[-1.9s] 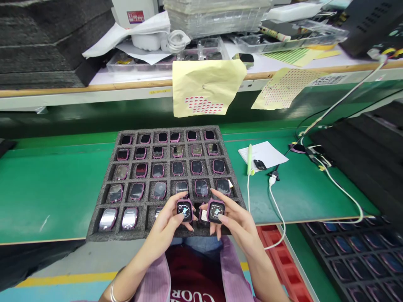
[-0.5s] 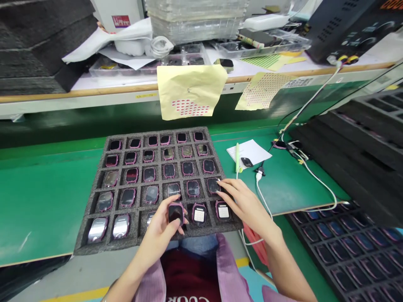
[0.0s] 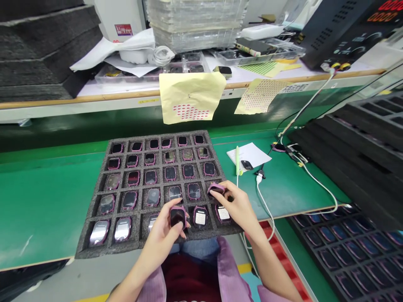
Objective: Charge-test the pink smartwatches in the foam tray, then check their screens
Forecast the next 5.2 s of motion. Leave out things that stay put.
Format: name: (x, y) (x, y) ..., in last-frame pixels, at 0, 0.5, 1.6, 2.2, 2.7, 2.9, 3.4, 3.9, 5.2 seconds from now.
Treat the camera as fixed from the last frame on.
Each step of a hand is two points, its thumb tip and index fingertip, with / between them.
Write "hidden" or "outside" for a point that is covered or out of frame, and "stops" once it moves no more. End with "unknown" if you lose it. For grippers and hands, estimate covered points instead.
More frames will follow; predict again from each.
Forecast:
pink smartwatch: (178, 217) (179, 217) (175, 222) (175, 225) (172, 222) (172, 224) (175, 224) (173, 222) (175, 217)
pink smartwatch: (217, 190) (219, 203) (206, 217) (207, 219) (208, 219) (207, 218) (208, 218) (210, 217) (215, 213)
left hand: (183, 218)/(181, 199) (190, 222)/(183, 197) (186, 223)/(182, 203) (182, 227)/(184, 212) (182, 224)/(181, 207) (181, 225)/(182, 210) (182, 225)/(183, 209) (180, 223)/(180, 207) (179, 221)/(179, 199)
right hand: (213, 190)/(215, 191) (217, 201)/(210, 187) (214, 213)/(198, 199) (215, 215)/(200, 201) (216, 215)/(201, 199) (216, 213)/(200, 199) (215, 212)/(201, 198) (217, 212)/(200, 200) (208, 224)/(206, 191)

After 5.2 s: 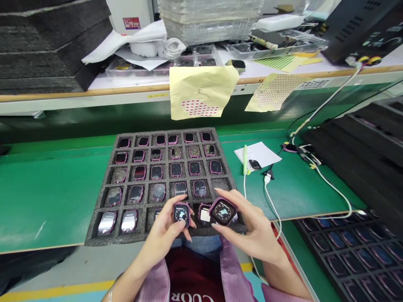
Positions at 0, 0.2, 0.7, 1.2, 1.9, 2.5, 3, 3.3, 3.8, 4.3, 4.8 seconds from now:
pink smartwatch: (223, 211) (220, 204) (218, 208) (214, 211) (230, 202) (224, 187) (225, 185) (225, 185) (225, 185) (225, 185) hidden
pink smartwatch: (180, 190) (180, 190) (180, 190) (180, 190) (180, 190) (180, 190) (181, 188) (167, 168) (166, 157) (170, 164) (167, 169)
pink smartwatch: (200, 190) (200, 190) (200, 190) (200, 190) (200, 190) (200, 190) (197, 187) (202, 168) (189, 155) (188, 159) (187, 163)
left hand: (186, 217)/(185, 196) (184, 215)/(185, 195) (186, 220)/(188, 197) (186, 219)/(189, 198) (185, 214)/(190, 199) (192, 231)/(190, 203) (185, 189)/(183, 186) (173, 160)/(176, 164) (175, 164)/(172, 160) (177, 173)/(180, 162) (176, 180)/(179, 170)
right hand: (215, 222)/(214, 190) (211, 215)/(213, 183) (218, 209)/(212, 191) (212, 217)/(210, 188) (227, 210)/(227, 181) (215, 190)/(209, 182) (194, 189)/(195, 187) (201, 165)/(196, 157) (194, 157)/(184, 148) (194, 161)/(185, 152) (193, 166)/(183, 158)

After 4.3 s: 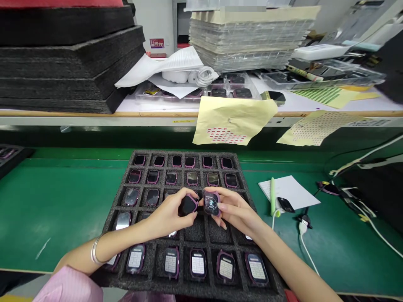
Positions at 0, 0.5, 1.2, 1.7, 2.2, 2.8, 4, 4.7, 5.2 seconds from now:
pink smartwatch: (188, 206) (187, 214) (185, 213) (183, 208) (180, 206) (190, 204) (185, 209) stops
pink smartwatch: (211, 203) (210, 210) (211, 213) (213, 211) (214, 214) (213, 205) (209, 212) stops
left hand: (193, 213)/(198, 199) (193, 222)/(197, 210) (191, 220)/(198, 206) (189, 216)/(194, 203) (187, 213)/(190, 202) (193, 215)/(198, 196) (193, 218)/(196, 204) (188, 218)/(193, 207) (188, 216)/(191, 206)
right hand: (217, 205)/(205, 188) (216, 211)/(203, 195) (217, 214)/(204, 199) (217, 213)/(204, 197) (219, 216)/(206, 197) (214, 208)/(206, 186) (213, 220)/(201, 197) stops

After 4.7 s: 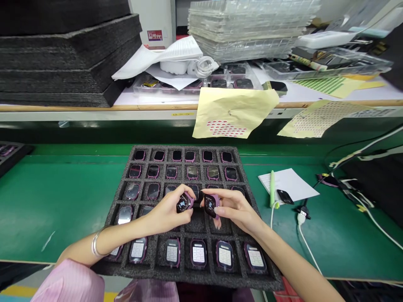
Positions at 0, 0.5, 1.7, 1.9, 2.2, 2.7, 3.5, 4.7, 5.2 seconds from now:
pink smartwatch: (184, 202) (184, 199) (188, 198) (189, 196) (189, 199) (190, 198) (192, 202) hidden hidden
pink smartwatch: (211, 205) (212, 204) (209, 201) (212, 198) (213, 200) (213, 200) (219, 220) hidden (221, 226)
left hand: (189, 210)/(194, 199) (189, 208)/(192, 198) (195, 209)/(196, 187) (191, 202)/(196, 185) (191, 202)/(197, 187) (195, 199)/(198, 187) (200, 216)/(200, 192) (153, 206)/(152, 205) (151, 216)/(152, 212)
right hand: (215, 210)/(202, 191) (215, 209)/(203, 189) (214, 206)/(201, 186) (211, 202)/(204, 179) (212, 202)/(205, 183) (210, 198)/(204, 186) (219, 227)/(209, 202) (174, 214)/(171, 212) (159, 236)/(163, 221)

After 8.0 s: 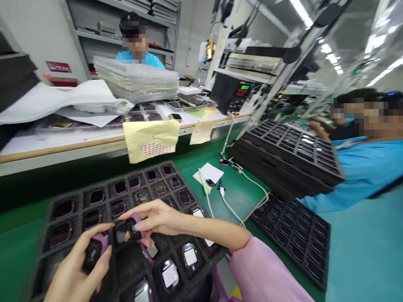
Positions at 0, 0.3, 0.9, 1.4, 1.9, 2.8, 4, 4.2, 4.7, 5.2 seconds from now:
pink smartwatch: hidden (95, 243) (96, 239) (94, 243) (91, 252) (86, 252) (77, 254) (87, 247) (91, 249) (87, 252)
pink smartwatch: (131, 227) (133, 222) (127, 224) (127, 227) (123, 234) (122, 235) (124, 231) (121, 233) (125, 230) (122, 234)
right hand: (137, 230)/(120, 218) (135, 221)/(120, 211) (125, 229)/(117, 212) (125, 229)/(117, 215) (122, 237)/(112, 227) (121, 239)/(111, 227) (125, 232)/(113, 220) (121, 233)/(111, 221) (123, 235)/(114, 216) (120, 235)/(113, 223)

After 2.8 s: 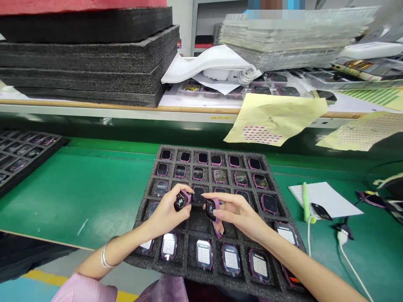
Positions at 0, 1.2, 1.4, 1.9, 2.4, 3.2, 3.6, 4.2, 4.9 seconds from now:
pink smartwatch: (183, 200) (178, 197) (184, 197) (187, 201) (184, 201) (191, 205) (189, 207) (187, 209) (184, 208)
left hand: (188, 205)/(193, 193) (186, 202)/(188, 187) (190, 205)/(192, 184) (189, 204)/(195, 188) (193, 209)/(194, 190) (198, 210)/(200, 194) (196, 211)/(199, 197) (193, 212)/(197, 199) (192, 213)/(193, 196)
right hand: (213, 211)/(201, 194) (218, 208)/(205, 190) (213, 206)/(202, 190) (212, 208)/(204, 187) (211, 207)/(203, 192) (218, 208)/(205, 192) (213, 213)/(200, 196) (213, 217)/(200, 198) (218, 220)/(203, 199)

